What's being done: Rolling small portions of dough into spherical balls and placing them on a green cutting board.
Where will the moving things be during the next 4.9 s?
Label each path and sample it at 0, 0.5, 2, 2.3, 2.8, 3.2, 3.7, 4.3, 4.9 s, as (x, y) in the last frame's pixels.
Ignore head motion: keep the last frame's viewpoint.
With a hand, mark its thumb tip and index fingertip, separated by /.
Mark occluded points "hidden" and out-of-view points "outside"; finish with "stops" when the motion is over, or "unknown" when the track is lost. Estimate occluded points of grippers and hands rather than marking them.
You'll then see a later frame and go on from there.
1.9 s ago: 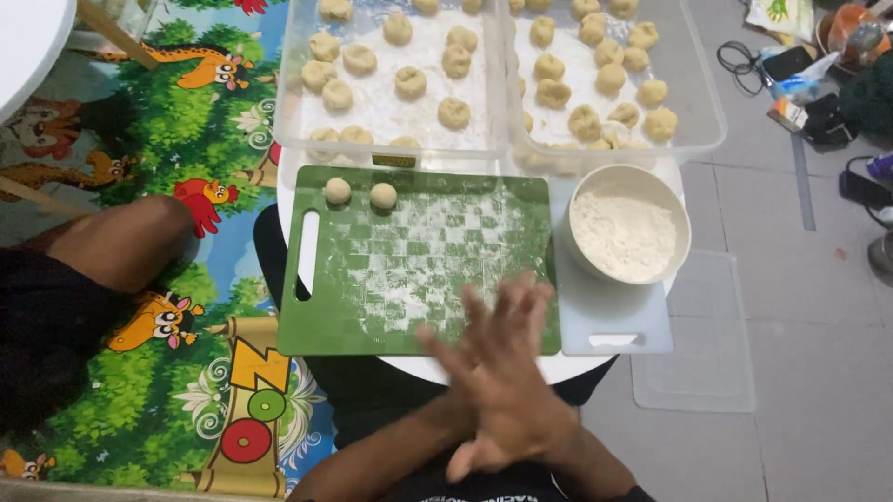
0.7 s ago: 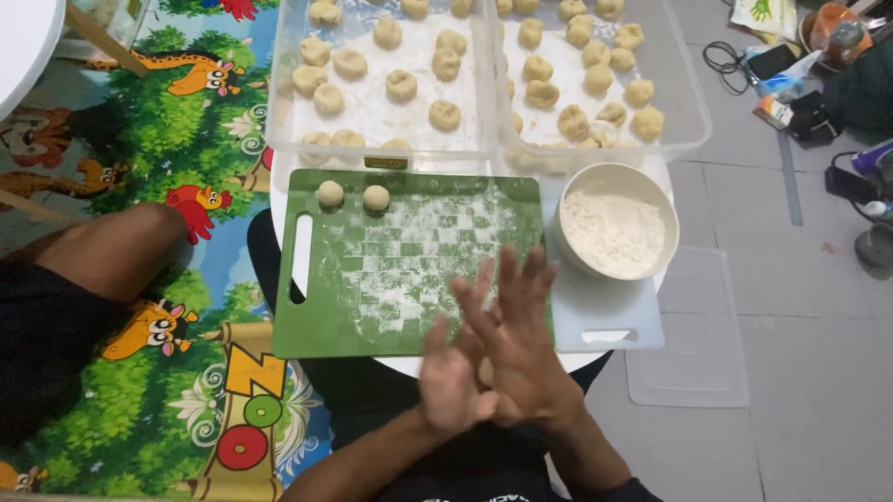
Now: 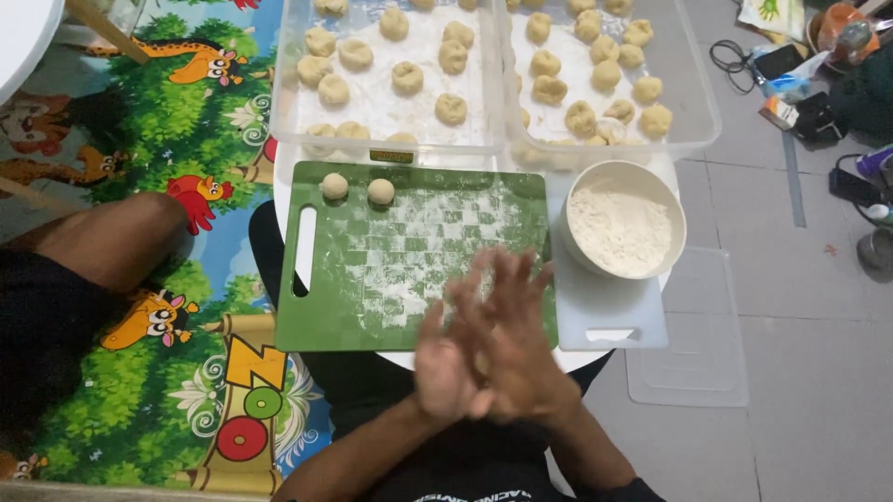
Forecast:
left hand: (436, 303)/(484, 257) (440, 290)/(504, 259) (449, 417)/(448, 294) (477, 263)/(521, 249) (477, 269)/(522, 247) (480, 269)/(523, 261) (472, 277)/(512, 287) (479, 279)/(510, 266) (480, 281)/(509, 272)
right hand: (467, 436)/(445, 304) (470, 487)/(442, 344) (485, 391)/(471, 274) (530, 357)/(547, 253) (474, 337)/(478, 305) (474, 343)/(474, 304) (481, 351)/(480, 304) (473, 346)/(469, 313) (461, 340)/(474, 307)

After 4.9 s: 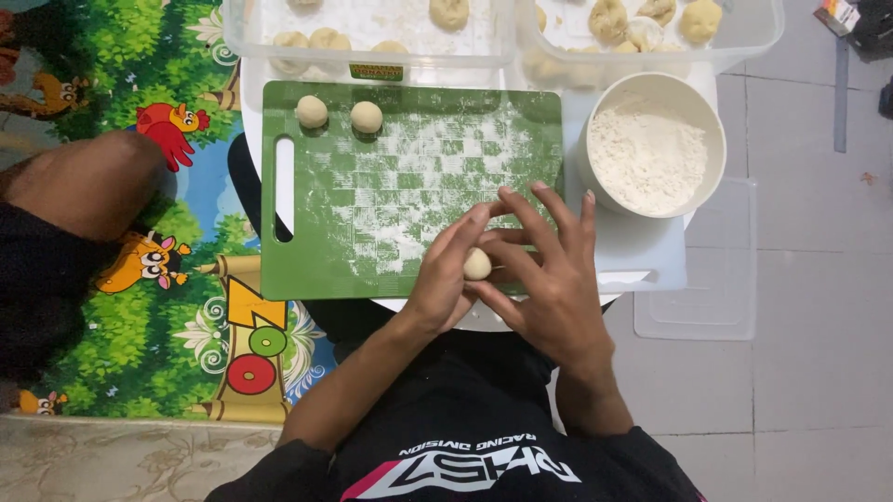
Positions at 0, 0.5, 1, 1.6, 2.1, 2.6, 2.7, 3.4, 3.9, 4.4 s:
smooth dough ball: (476, 264) (475, 269) hidden hidden hidden hidden hidden hidden hidden (490, 334)
left hand: (486, 213)/(520, 201) (497, 224)/(516, 210) (475, 249)/(519, 188) (472, 229)/(537, 195) (406, 362)/(439, 254) (436, 239)/(503, 199) (436, 233)/(503, 192) (469, 239)/(523, 207) (459, 246)/(518, 200) (445, 244)/(514, 203)
right hand: (464, 279)/(479, 242) (459, 278)/(483, 230) (422, 308)/(421, 208) (468, 350)/(460, 210) (460, 401)/(430, 254) (463, 391)/(444, 248) (485, 376)/(464, 225) (463, 380)/(452, 237) (449, 434)/(420, 292) (471, 406)/(448, 260)

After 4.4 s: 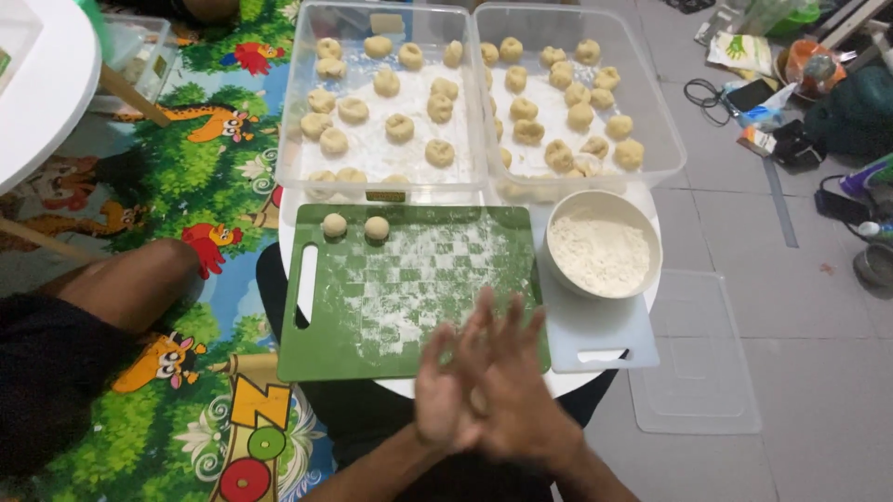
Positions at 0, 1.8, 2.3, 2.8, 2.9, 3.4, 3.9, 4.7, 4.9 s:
smooth dough ball: (479, 402) (471, 366) (466, 352) (469, 349) (470, 350) (467, 346) (430, 248) (410, 228) (412, 227)
left hand: (440, 327)/(496, 294) (472, 314)/(505, 300) (459, 290)/(506, 272) (464, 290)/(512, 280) (464, 293)/(514, 281) (463, 296)/(493, 277) (412, 325)/(403, 283) (424, 328)/(420, 294) (422, 325)/(419, 290)
right hand: (461, 457)/(440, 332) (486, 369)/(499, 288) (464, 365)/(466, 336) (462, 367)/(464, 328) (462, 359)/(467, 334) (458, 362)/(458, 322) (428, 264)/(425, 235) (405, 241)/(399, 221) (412, 240)/(399, 200)

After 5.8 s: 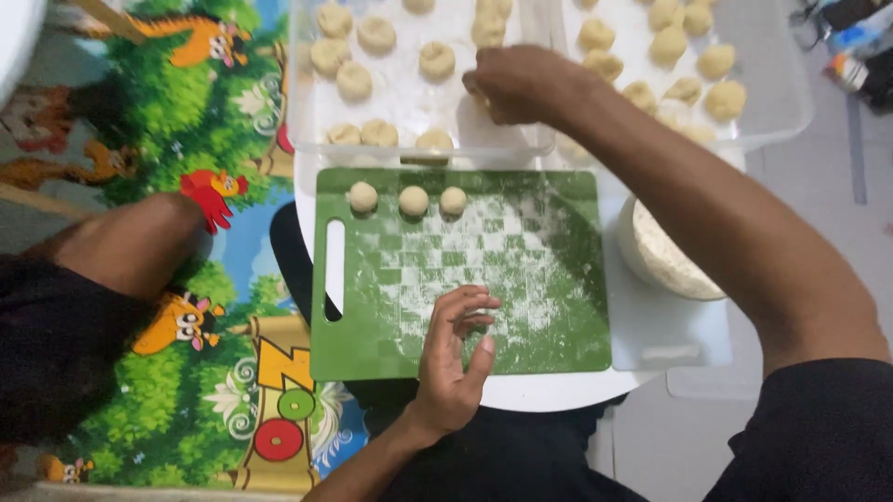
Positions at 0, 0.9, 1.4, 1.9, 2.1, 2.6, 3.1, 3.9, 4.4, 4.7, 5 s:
lumpy dough piece: (481, 96) (517, 305) (544, 330) (526, 310) (521, 325) (510, 322) (528, 333) (526, 319) (512, 321) (524, 327) (506, 318)
left hand: (486, 337)/(485, 300) (528, 336)/(538, 314) (566, 362)/(579, 341) (543, 340)/(546, 327) (539, 348)/(548, 311) (542, 341)/(545, 337) (544, 356)/(558, 336) (535, 344)/(555, 328) (548, 351)/(531, 328) (528, 340)/(551, 326) (536, 343)/(523, 333)
right hand: (498, 104)/(489, 99) (517, 340)/(522, 298) (546, 354)/(549, 326) (532, 350)/(547, 314) (543, 354)/(549, 337) (522, 350)/(535, 318) (538, 367)/(546, 346) (532, 345)/(535, 314) (525, 340)/(533, 319) (531, 345)/(536, 327) (512, 352)/(525, 315)

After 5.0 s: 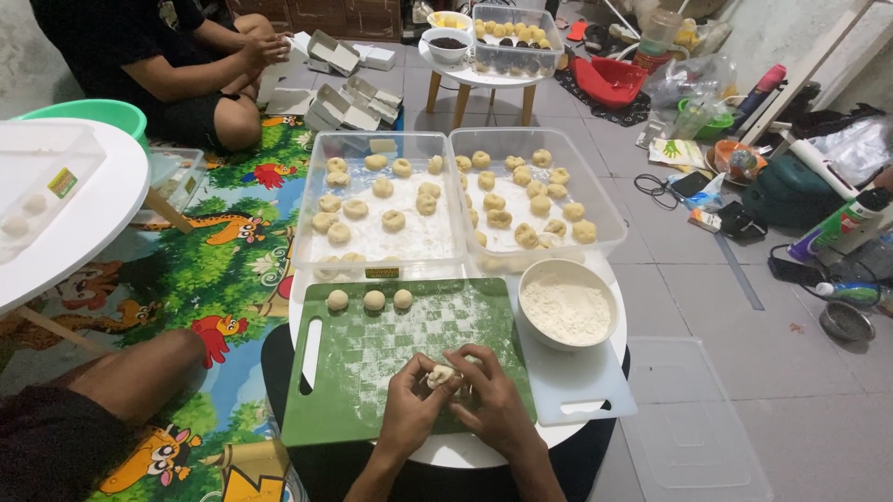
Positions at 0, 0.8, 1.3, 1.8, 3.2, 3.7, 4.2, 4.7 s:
lumpy dough piece: (441, 376) (442, 335) (443, 314) (438, 316) (436, 316) (436, 315) (444, 320) (445, 319)
left hand: (458, 381)/(450, 378) (449, 323)/(440, 325) (448, 320)/(442, 307) (456, 313)/(460, 312) (457, 318)/(456, 319) (450, 315)/(463, 314) (455, 322)/(463, 307) (450, 314)/(461, 312)
right hand: (445, 399)/(445, 355) (440, 338)/(427, 304) (439, 333)/(435, 297) (442, 322)/(433, 303) (442, 328)/(434, 306) stops

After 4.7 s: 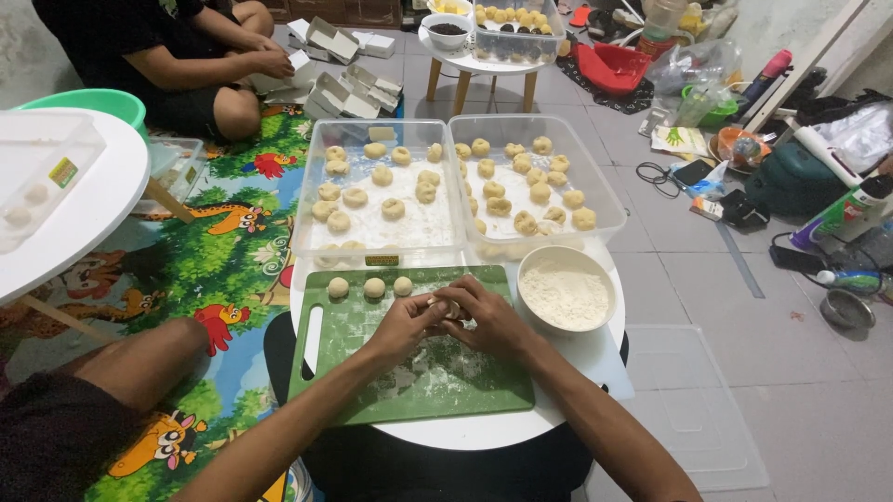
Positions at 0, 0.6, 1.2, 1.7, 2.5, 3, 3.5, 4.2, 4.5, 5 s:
lumpy dough piece: (445, 307) (446, 309) (443, 310) (424, 309) (427, 296) (443, 299) (436, 306) (438, 300) stops
left hand: (450, 302)/(460, 299) (449, 302)/(459, 301) (449, 304)/(459, 299) (450, 304)/(445, 319) (439, 294)/(454, 295) (445, 296)/(453, 296) (443, 305)/(448, 311) stops
right hand: (443, 320)/(432, 293) (443, 320)/(432, 294) (447, 323)/(434, 296) (427, 330)/(411, 298) (435, 313)/(425, 286) (439, 315)/(442, 289) (435, 329)/(423, 293) (438, 322)/(435, 282) (435, 312)/(432, 290) (440, 316)/(442, 283)

